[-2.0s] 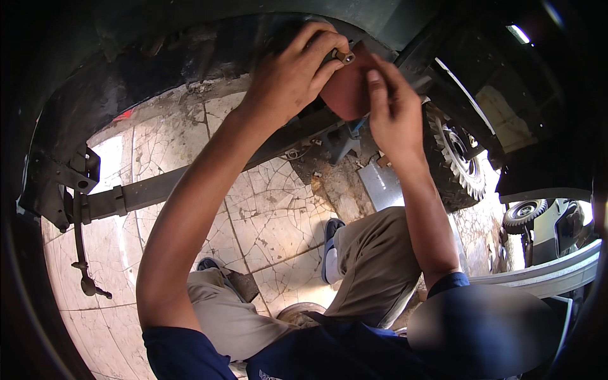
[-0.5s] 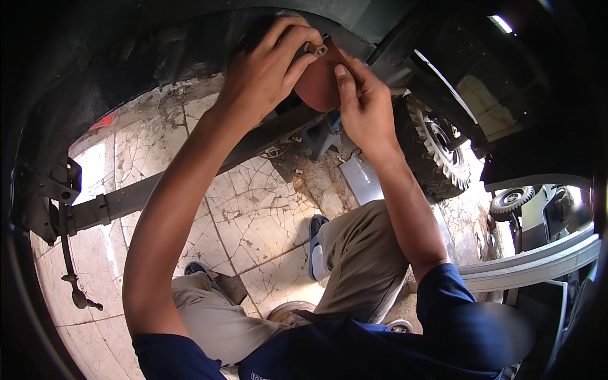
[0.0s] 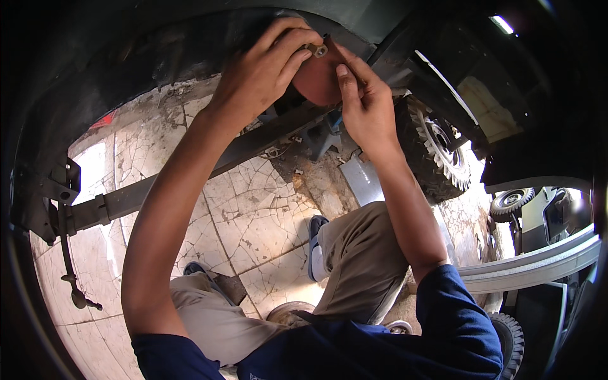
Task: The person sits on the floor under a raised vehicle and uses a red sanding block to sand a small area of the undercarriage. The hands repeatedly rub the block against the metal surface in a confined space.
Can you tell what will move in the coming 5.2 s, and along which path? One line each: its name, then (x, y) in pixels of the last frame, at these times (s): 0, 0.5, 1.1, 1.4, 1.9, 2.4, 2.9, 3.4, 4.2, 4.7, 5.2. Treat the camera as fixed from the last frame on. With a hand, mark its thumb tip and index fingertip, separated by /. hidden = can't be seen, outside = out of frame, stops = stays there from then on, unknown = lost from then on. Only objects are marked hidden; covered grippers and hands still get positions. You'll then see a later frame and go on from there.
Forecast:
left hand: (306, 55)/(316, 40) (308, 52)/(320, 38) (303, 50)/(317, 37) (303, 46)/(315, 33) (306, 52)/(314, 35) (309, 59)/(313, 35) (323, 54)/(317, 35) (320, 51)/(311, 30) (304, 47)/(315, 26) (310, 49)/(311, 34) (312, 55)/(315, 35)

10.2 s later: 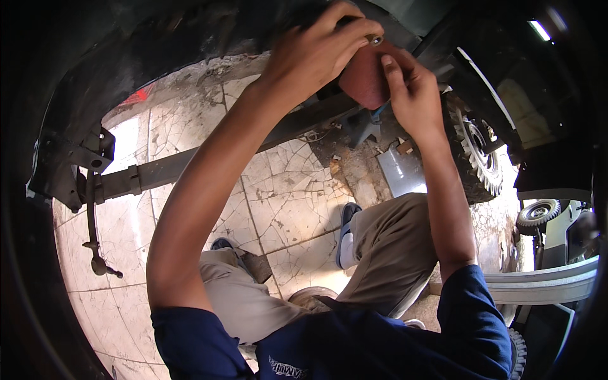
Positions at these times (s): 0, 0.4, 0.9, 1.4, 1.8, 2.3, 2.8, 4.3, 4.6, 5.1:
red sandpaper sheet: (366, 74) (379, 66) (380, 62) (377, 63) (372, 64) (369, 66) (370, 70) (370, 72) (372, 69) (372, 67)
right hand: (386, 59)/(378, 49) (400, 50)/(389, 39) (400, 48)/(392, 34) (396, 50)/(390, 35) (397, 51)/(389, 37) (395, 52)/(386, 39) (398, 49)/(391, 34) (388, 59)/(382, 45) (393, 55)/(388, 40) (393, 56)/(388, 41)

